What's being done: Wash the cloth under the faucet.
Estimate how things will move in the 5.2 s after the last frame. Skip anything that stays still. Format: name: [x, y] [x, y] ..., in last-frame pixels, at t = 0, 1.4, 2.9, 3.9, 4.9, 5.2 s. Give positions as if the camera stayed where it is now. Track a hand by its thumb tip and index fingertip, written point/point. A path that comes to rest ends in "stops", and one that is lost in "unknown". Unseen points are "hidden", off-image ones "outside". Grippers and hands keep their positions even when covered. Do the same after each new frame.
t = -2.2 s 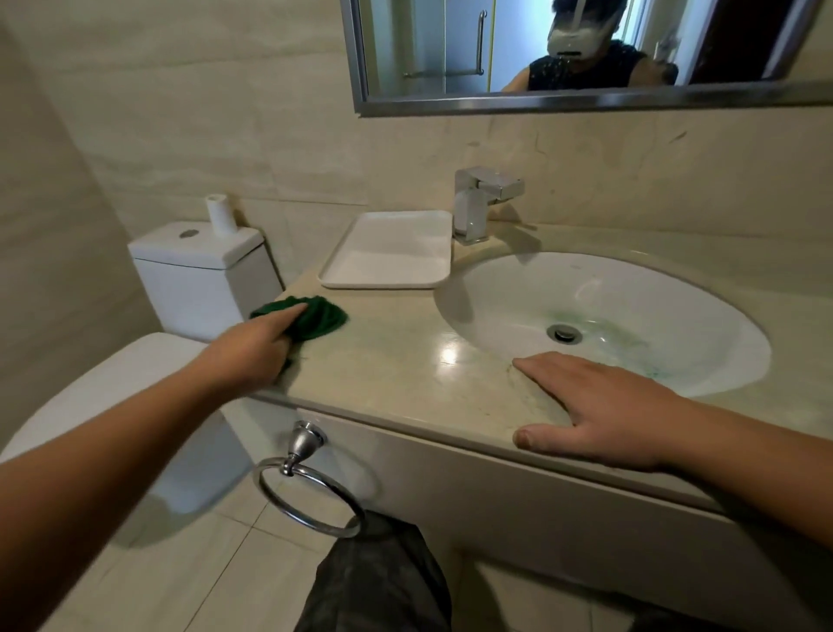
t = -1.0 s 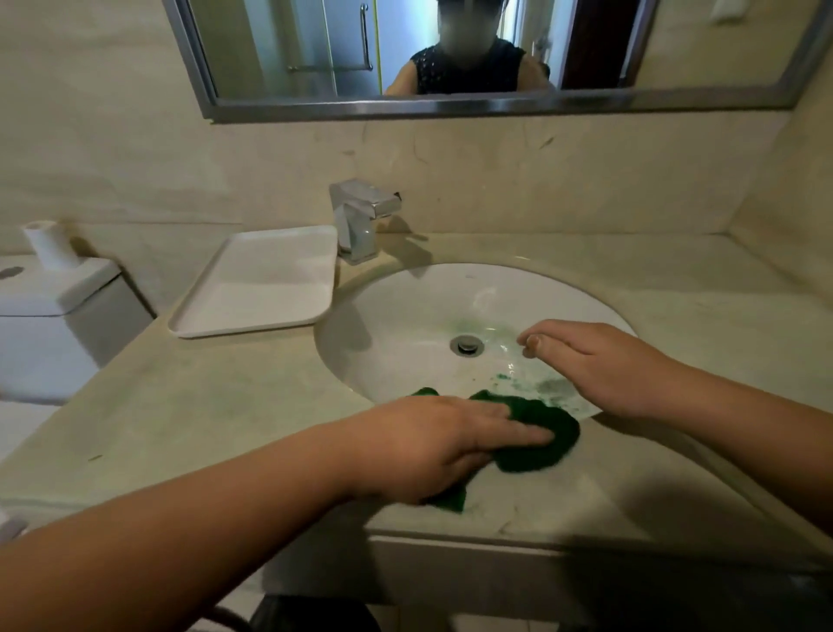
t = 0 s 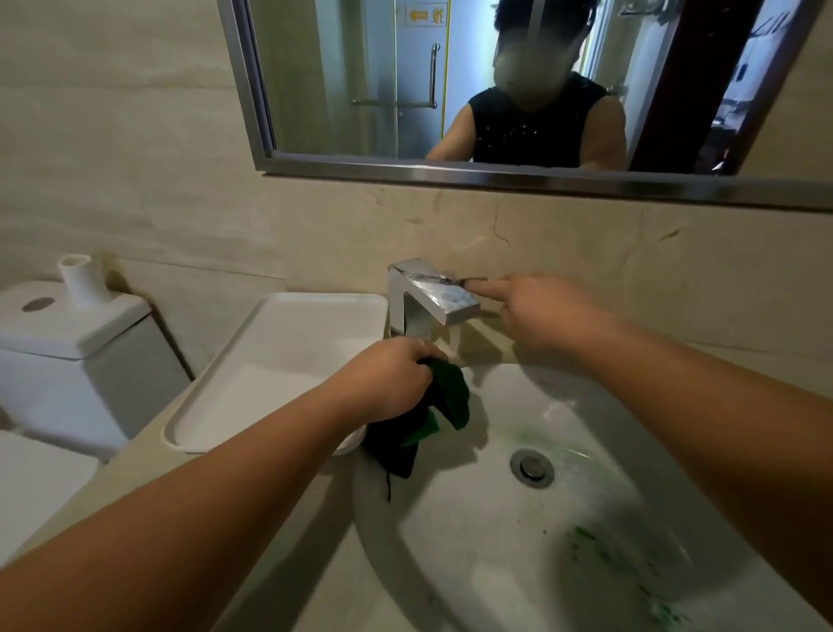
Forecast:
green cloth: [423, 410] [458, 427] [509, 428] [463, 441] [477, 408] [493, 420]
chrome faucet lever: [440, 279] [462, 283] stops
left hand: [421, 365]/[451, 355] [460, 397]/[464, 365] [414, 342]/[429, 346] [455, 352]/[467, 352] [421, 321]/[439, 318] [483, 392]/[471, 374]
right hand: [502, 300]/[457, 275] [479, 382]/[473, 366] [572, 426]/[572, 412] [466, 358]/[450, 341] [478, 453]/[477, 437] [518, 425]/[508, 416]

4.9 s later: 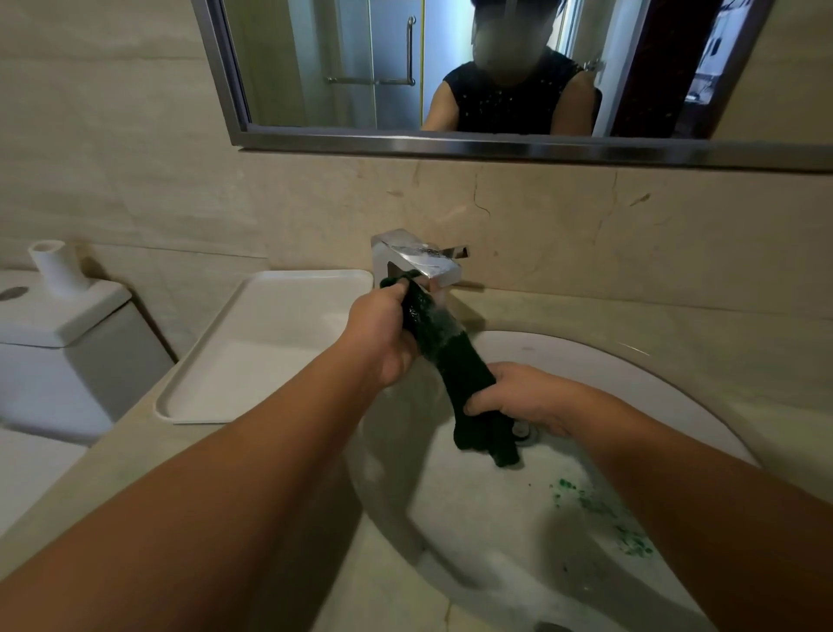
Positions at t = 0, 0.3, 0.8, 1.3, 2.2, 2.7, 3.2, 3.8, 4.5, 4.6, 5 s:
green cloth: [462, 371] [478, 381] [482, 361] [493, 356] [468, 352] [456, 336] [468, 332] [459, 346] [426, 343] [424, 342] [438, 381]
left hand: [406, 290]/[423, 287] [468, 354]/[455, 340] [479, 386]/[483, 374] [498, 395]/[486, 396] [454, 332]/[451, 309] [416, 342]/[432, 324] [458, 381]/[451, 367] [407, 325]/[395, 345] [415, 312]/[424, 311] [413, 323]/[423, 313] [424, 353]/[432, 338]
right hand: [465, 413]/[464, 399] [502, 385]/[492, 377] [495, 393]/[453, 315] [518, 365]/[506, 347] [488, 381]/[482, 367] [475, 318]/[455, 324] [491, 298]/[474, 290] [502, 336]/[499, 338] [438, 407]/[436, 396] [444, 406]/[435, 389] [446, 345]/[427, 348]

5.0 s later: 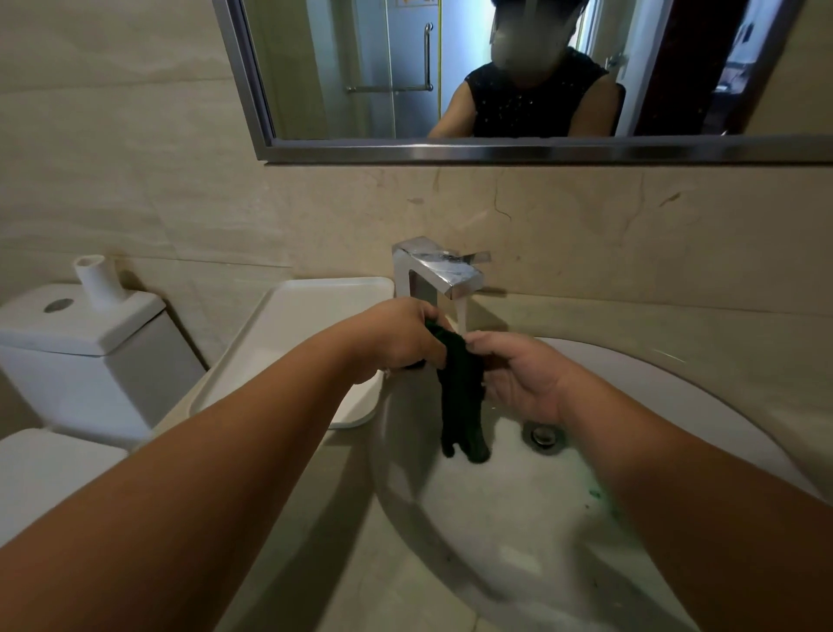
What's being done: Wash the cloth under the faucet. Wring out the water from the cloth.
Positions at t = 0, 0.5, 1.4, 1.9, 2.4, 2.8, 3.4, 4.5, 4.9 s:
green cloth: [461, 388] [479, 365] [463, 381] [460, 369] [484, 376] [590, 420] [733, 416] [654, 463] [747, 459]
left hand: [446, 360]/[454, 345] [444, 341]/[443, 340] [465, 350]/[473, 337] [467, 334]/[470, 298] [486, 342]/[492, 314] [609, 330]/[586, 311] [683, 510]/[668, 486] [720, 508]/[706, 486] [705, 465]/[726, 433]
right hand: [467, 352]/[449, 355] [508, 314]/[499, 319] [492, 319]/[485, 302] [481, 282]/[464, 266] [498, 315]/[478, 298] [589, 356]/[568, 354] [815, 337]/[766, 330] [759, 431]/[733, 397] [781, 528]/[797, 512]

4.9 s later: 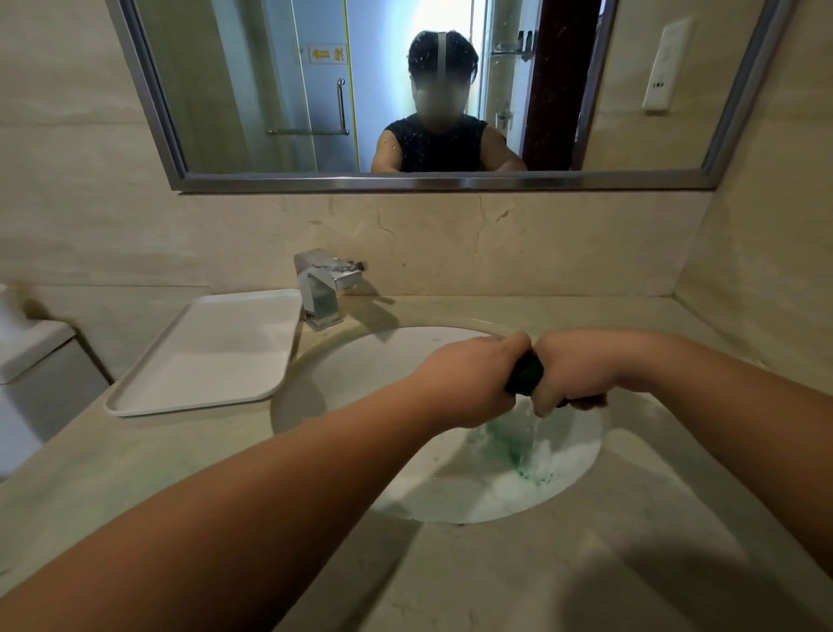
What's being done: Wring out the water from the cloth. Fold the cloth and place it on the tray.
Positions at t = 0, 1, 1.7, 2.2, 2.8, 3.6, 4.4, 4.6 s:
green cloth: [525, 373] [495, 347] [478, 341] [415, 341] [460, 343] [451, 360] [336, 365] [342, 360]
left hand: [505, 383]/[515, 360] [482, 362]/[469, 362] [463, 341]/[464, 322] [455, 370]/[433, 350] [433, 336]/[439, 343] [431, 342]/[438, 335] [314, 335]/[332, 320] [253, 292]/[278, 312]
right hand: [541, 411]/[550, 400] [510, 346]/[516, 349] [465, 364]/[468, 352] [456, 313]/[424, 274] [477, 350]/[478, 353] [456, 388]/[454, 381] [339, 305]/[323, 328] [296, 280]/[287, 305]

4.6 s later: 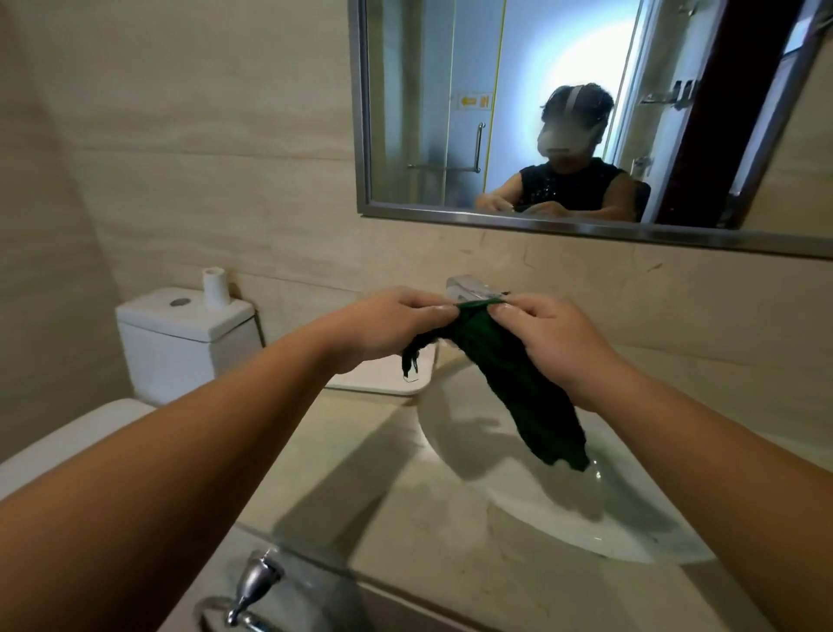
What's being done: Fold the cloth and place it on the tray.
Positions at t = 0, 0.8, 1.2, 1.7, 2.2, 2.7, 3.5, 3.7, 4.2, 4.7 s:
green cloth: [514, 375] [343, 383] [341, 394] [355, 441] [357, 432] [338, 374] [374, 375] [367, 374] [343, 357] [324, 348]
left hand: [451, 306]/[464, 325] [370, 325]/[372, 320] [370, 345]/[353, 328] [326, 408]/[327, 392] [293, 386]/[309, 383] [263, 309]/[270, 321] [349, 317]/[357, 283] [370, 286]/[375, 279] [347, 252]/[348, 255] [275, 255]/[274, 251]
right hand: [491, 302]/[476, 321] [355, 322]/[361, 311] [382, 340]/[367, 324] [417, 380]/[421, 375] [437, 360]/[435, 364] [463, 348]/[449, 346] [401, 303]/[386, 270] [391, 304]/[384, 274] [399, 386]/[387, 381] [429, 297]/[425, 309]

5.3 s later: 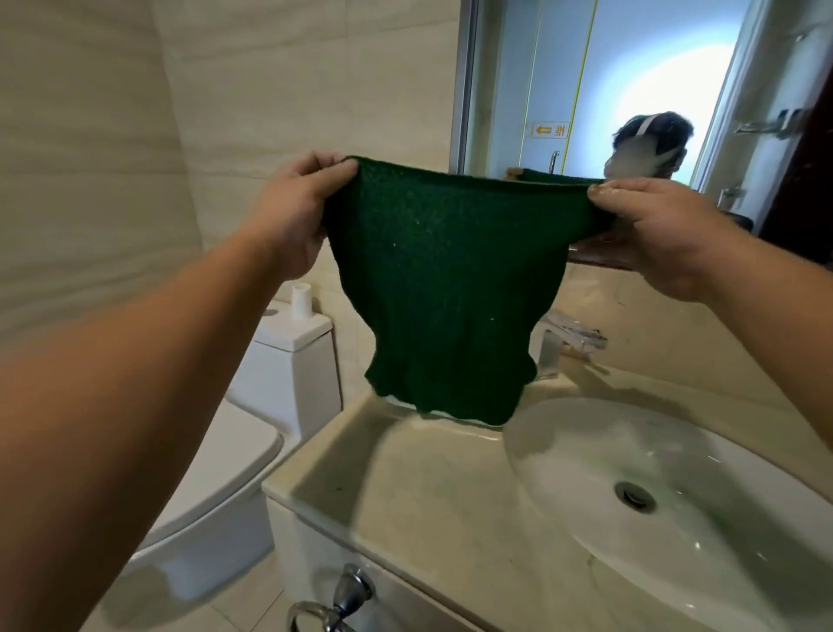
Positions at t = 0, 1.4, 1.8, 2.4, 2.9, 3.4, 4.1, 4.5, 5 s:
green cloth: [453, 287] [441, 508] [448, 491] [439, 405] [440, 449] [466, 479] [467, 481] [462, 489] [434, 462]
left hand: [358, 177]/[351, 181] [360, 456]/[360, 444] [366, 442]/[370, 424] [335, 419]/[341, 413] [321, 418]/[329, 413] [353, 418]/[356, 411] [345, 481]/[357, 475] [430, 470]/[421, 468] [549, 541]/[534, 521]
right hand: [586, 198]/[577, 207] [519, 462]/[524, 460] [538, 436]/[529, 432] [542, 432]/[539, 433] [558, 426]/[555, 428] [535, 430]/[524, 434] [538, 425]/[522, 426] [531, 416]/[511, 420] [536, 428]/[519, 432]

